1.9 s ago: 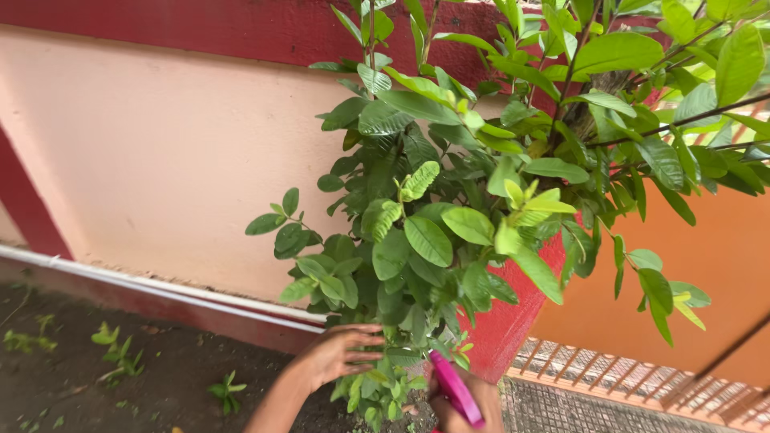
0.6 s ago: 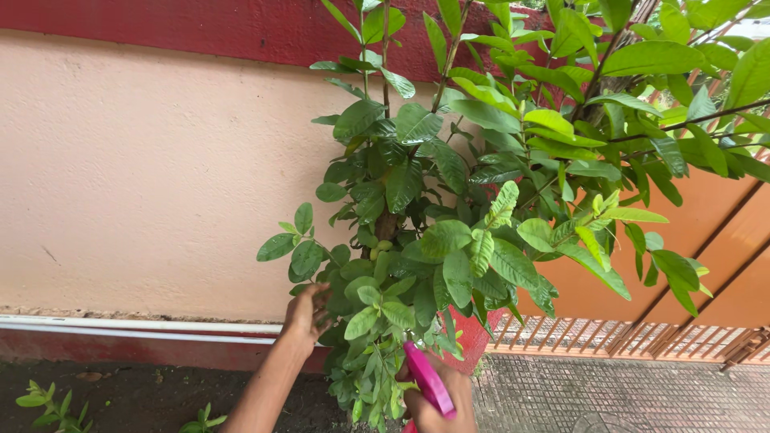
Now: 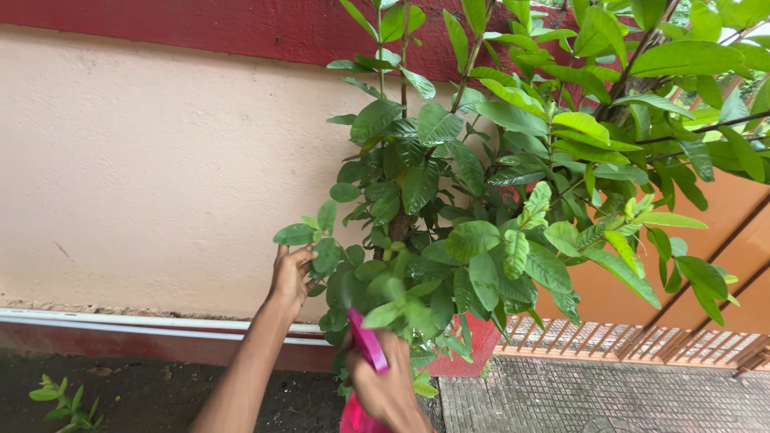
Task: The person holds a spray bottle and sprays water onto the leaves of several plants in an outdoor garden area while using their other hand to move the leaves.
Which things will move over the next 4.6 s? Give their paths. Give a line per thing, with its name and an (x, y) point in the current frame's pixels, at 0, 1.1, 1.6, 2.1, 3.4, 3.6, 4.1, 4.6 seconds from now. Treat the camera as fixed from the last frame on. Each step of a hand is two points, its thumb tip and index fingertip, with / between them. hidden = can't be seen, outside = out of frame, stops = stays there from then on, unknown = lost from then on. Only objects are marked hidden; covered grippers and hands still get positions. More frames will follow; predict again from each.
pink spray bottle: (366, 379) (372, 377) (568, 383) (678, 380) (738, 385) (721, 366) (696, 340) (689, 362)
left hand: (312, 253)/(305, 236) (288, 266)/(311, 261) (332, 316)/(342, 318) (367, 306)/(370, 306) (577, 349)/(570, 340) (636, 355)/(634, 317) (723, 356)/(690, 314) (701, 355)/(679, 340)
right hand: (359, 358)/(349, 356) (362, 378)/(353, 352) (517, 384)/(509, 367) (640, 385)/(636, 366) (732, 339)/(709, 312) (719, 338)/(690, 303) (671, 316)/(665, 285) (690, 229)/(637, 234)

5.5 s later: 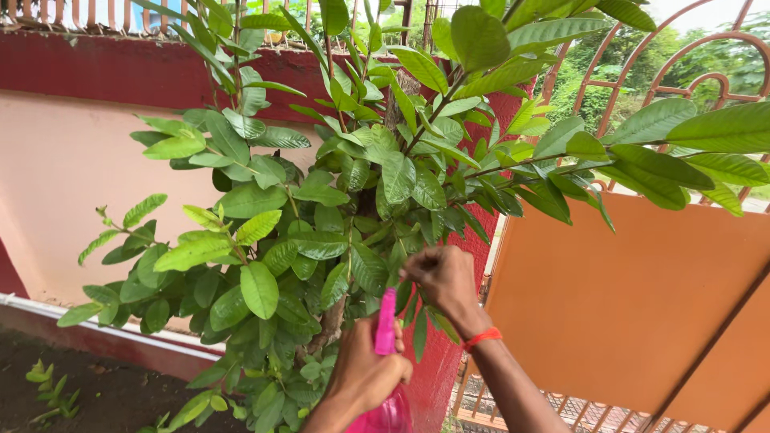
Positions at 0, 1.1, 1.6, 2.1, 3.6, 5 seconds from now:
pink spray bottle: (383, 379) (443, 389) (427, 393) (421, 392) (475, 365) (529, 394)
left hand: (405, 373)/(399, 348) (448, 328)/(449, 326) (432, 331)/(434, 328) (433, 342)/(434, 327) (486, 315)/(491, 304) (535, 352)/(528, 329)
right hand: (413, 269)/(408, 263) (441, 235)/(413, 247) (410, 264)/(403, 259) (413, 246)/(396, 242) (498, 213)/(485, 204) (494, 292)/(479, 293)

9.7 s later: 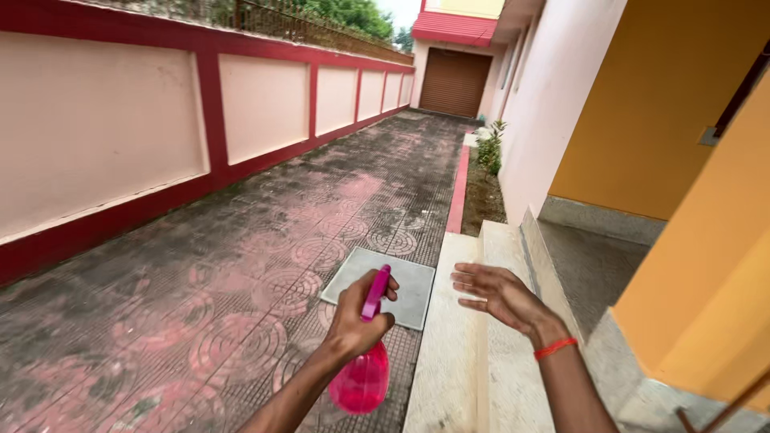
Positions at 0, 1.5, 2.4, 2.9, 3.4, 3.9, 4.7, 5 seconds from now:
pink spray bottle: (362, 357) (388, 154) (423, 133) (434, 123) (449, 116) (454, 113) (468, 111) (475, 111)
left hand: (383, 318)/(390, 293) (396, 148)/(402, 142) (431, 127)/(434, 121) (441, 118)/(443, 115) (452, 114)/(454, 112) (456, 110)/(458, 109) (468, 111)/(471, 110) (477, 110)/(479, 110)
right hand: (479, 261)/(459, 259) (427, 142)/(429, 137) (451, 129)/(454, 130) (466, 120)/(466, 122) (470, 114)/(473, 117) (472, 107)/(475, 105) (486, 107)/(485, 109) (492, 112)/(494, 113)

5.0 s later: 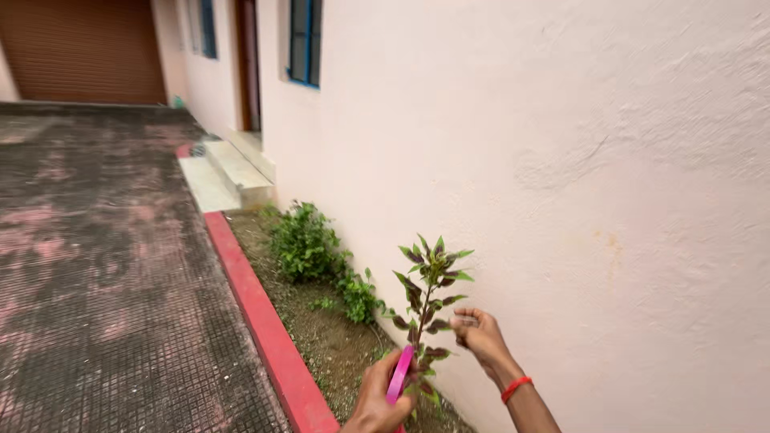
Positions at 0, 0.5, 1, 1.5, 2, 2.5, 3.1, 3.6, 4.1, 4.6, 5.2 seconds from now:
pink spray bottle: (398, 387) (406, 299) (423, 289) (408, 290) (408, 293) (408, 289) (408, 305) (406, 305) (405, 304) (413, 313) (419, 354)
left hand: (410, 387)/(412, 368) (408, 302)/(415, 293) (420, 291)/(424, 288) (407, 293)/(417, 290) (408, 291)/(421, 288) (410, 288)/(418, 284) (407, 307)/(413, 307) (412, 301)/(416, 303) (409, 305)/(413, 296) (423, 312)/(426, 297) (421, 303)/(422, 313)
right hand: (453, 320)/(455, 316) (434, 279)/(432, 280) (441, 275)/(439, 275) (459, 270)/(458, 280) (464, 266)/(453, 271) (437, 284)/(441, 277) (472, 279)/(463, 283) (476, 286)/(464, 292) (416, 313)/(424, 299) (398, 320)/(415, 310) (401, 351)/(422, 345)

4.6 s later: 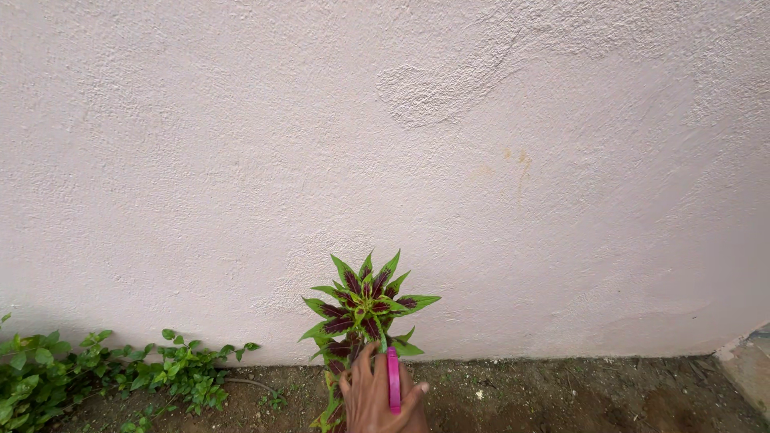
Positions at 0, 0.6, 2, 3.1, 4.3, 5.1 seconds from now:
pink spray bottle: (393, 387) (406, 407) (399, 404) (401, 408) (346, 419) (400, 414)
left hand: (424, 385)/(388, 352) (361, 351)/(356, 352) (352, 312)/(372, 328) (335, 331)/(344, 335) (328, 331)/(334, 337) (315, 337)/(319, 343)
right hand: (374, 410)/(376, 374) (388, 426)/(394, 390) (392, 428)/(389, 402) (400, 427)/(392, 416) outside (395, 428)/(387, 412)

